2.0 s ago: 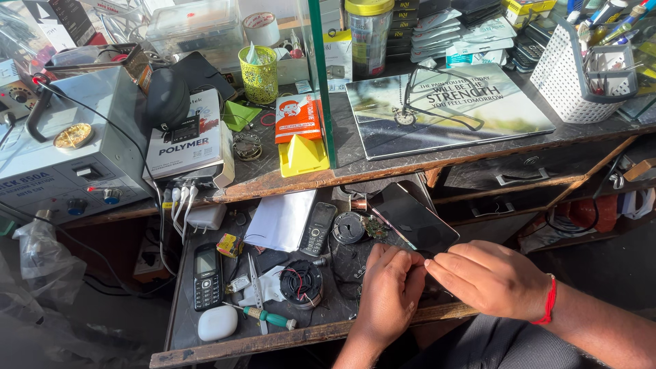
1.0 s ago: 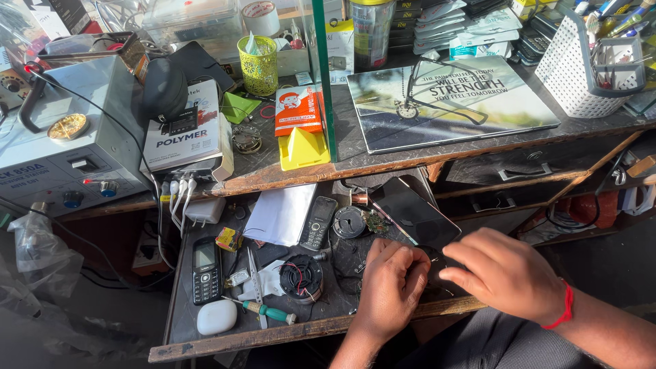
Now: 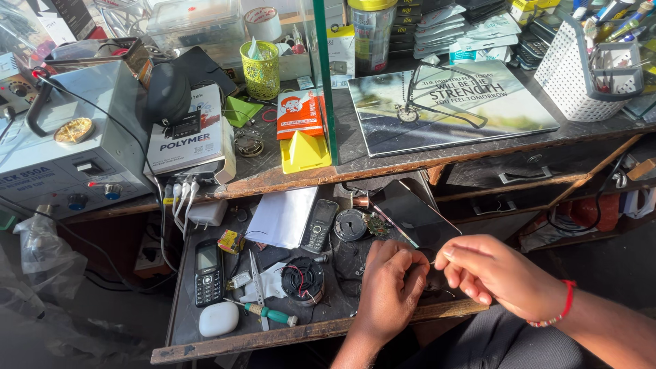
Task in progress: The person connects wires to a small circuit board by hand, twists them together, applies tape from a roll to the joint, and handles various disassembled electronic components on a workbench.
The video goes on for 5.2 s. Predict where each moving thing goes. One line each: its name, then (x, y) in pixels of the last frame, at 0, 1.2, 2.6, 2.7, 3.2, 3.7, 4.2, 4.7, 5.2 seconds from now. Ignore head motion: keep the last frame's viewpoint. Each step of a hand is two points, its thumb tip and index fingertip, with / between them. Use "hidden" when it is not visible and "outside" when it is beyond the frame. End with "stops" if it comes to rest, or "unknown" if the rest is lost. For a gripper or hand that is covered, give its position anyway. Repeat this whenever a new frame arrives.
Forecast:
right hand: (444, 263)/(445, 257) (460, 272)/(454, 256) (458, 271)/(453, 257) (459, 278)/(447, 260) (441, 273)/(438, 263) (440, 273)/(443, 269) (455, 277)/(447, 262) (441, 277)/(438, 270) (448, 258)/(442, 244)

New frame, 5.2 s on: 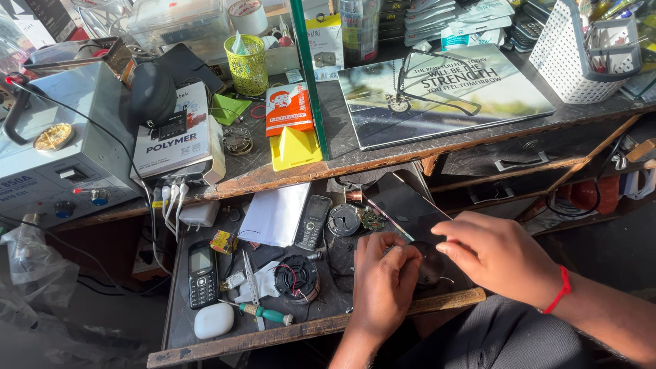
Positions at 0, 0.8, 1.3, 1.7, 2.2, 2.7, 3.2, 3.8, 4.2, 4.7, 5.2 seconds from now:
right hand: (442, 250)/(436, 236) (433, 252)/(433, 261) (435, 266)/(426, 255) (435, 242)/(431, 248) (433, 259)/(433, 247) (424, 260)/(424, 250) (439, 266)/(425, 250) (431, 256)/(432, 256) (431, 266)/(422, 255) (428, 255)/(424, 250) (433, 242)/(440, 261)

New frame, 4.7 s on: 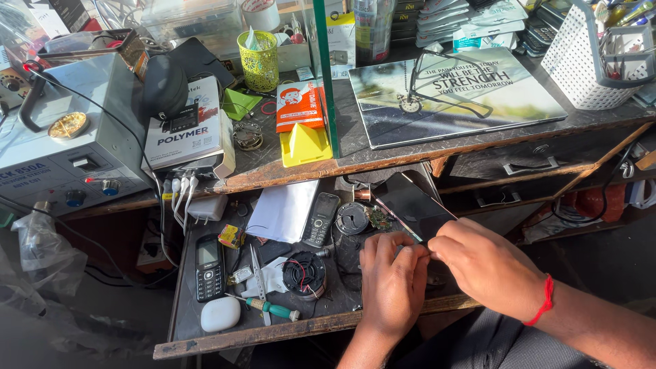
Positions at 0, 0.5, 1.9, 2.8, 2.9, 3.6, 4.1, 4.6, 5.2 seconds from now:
right hand: (440, 258)/(436, 252) (443, 245)/(449, 265) (450, 266)/(440, 255) (447, 266)/(438, 252) (443, 267)/(433, 254) (441, 245)/(444, 259) (442, 264)/(439, 258) (446, 260)/(452, 244) (449, 240)/(453, 255)

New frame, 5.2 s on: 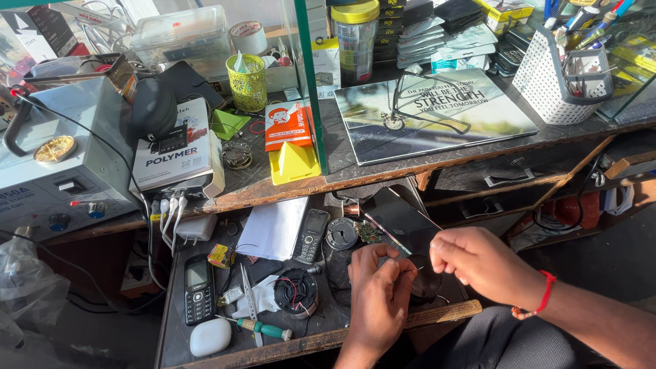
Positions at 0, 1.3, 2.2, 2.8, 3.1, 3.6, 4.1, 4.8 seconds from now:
thin electrical wires: (421, 268) (414, 270) (415, 267) (406, 267) (418, 267) stops
right hand: (431, 251)/(436, 265) (422, 270)/(422, 267) (424, 273)/(422, 264) (419, 279)/(421, 275) (424, 265)/(420, 261) (417, 273)/(414, 276) (422, 269)/(419, 262) (422, 274)/(428, 274)

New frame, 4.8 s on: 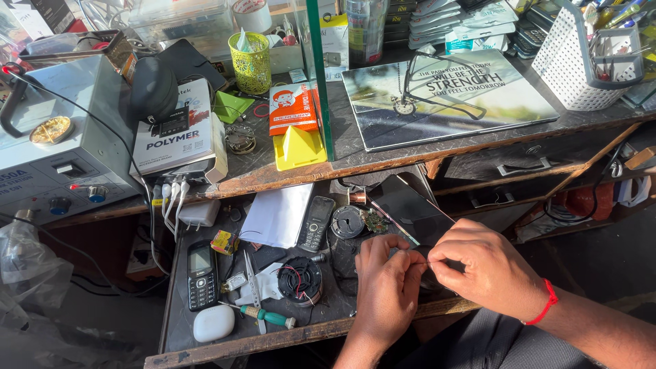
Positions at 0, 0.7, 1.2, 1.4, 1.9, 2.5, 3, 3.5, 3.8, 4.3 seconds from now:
thin electrical wires: (427, 263) (425, 260) (419, 253) (419, 257) (418, 259) (420, 266) (419, 268) (423, 264) stops
right hand: (432, 266)/(439, 266) (431, 265)/(432, 259) (427, 253)/(425, 245) (425, 256)/(421, 249) (424, 261)/(424, 254) (427, 265)/(425, 261) (428, 277)/(427, 273) (428, 265)/(428, 261) stops

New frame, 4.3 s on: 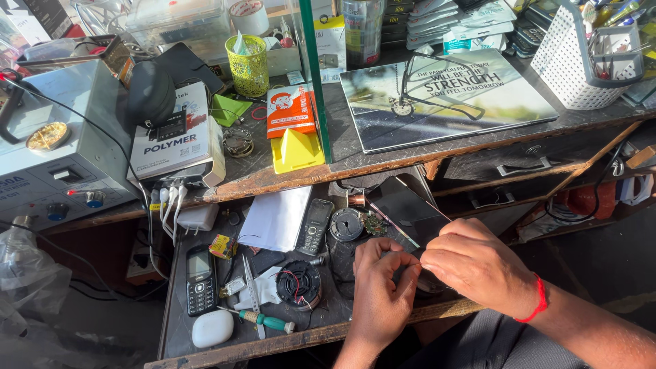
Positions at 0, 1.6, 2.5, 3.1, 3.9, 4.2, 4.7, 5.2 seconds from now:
roll of cream masking tape: hidden (526, 140) outside outside outside stops
right hand: (427, 268)/(425, 259) (551, 174)/(565, 144) outside outside outside outside outside outside

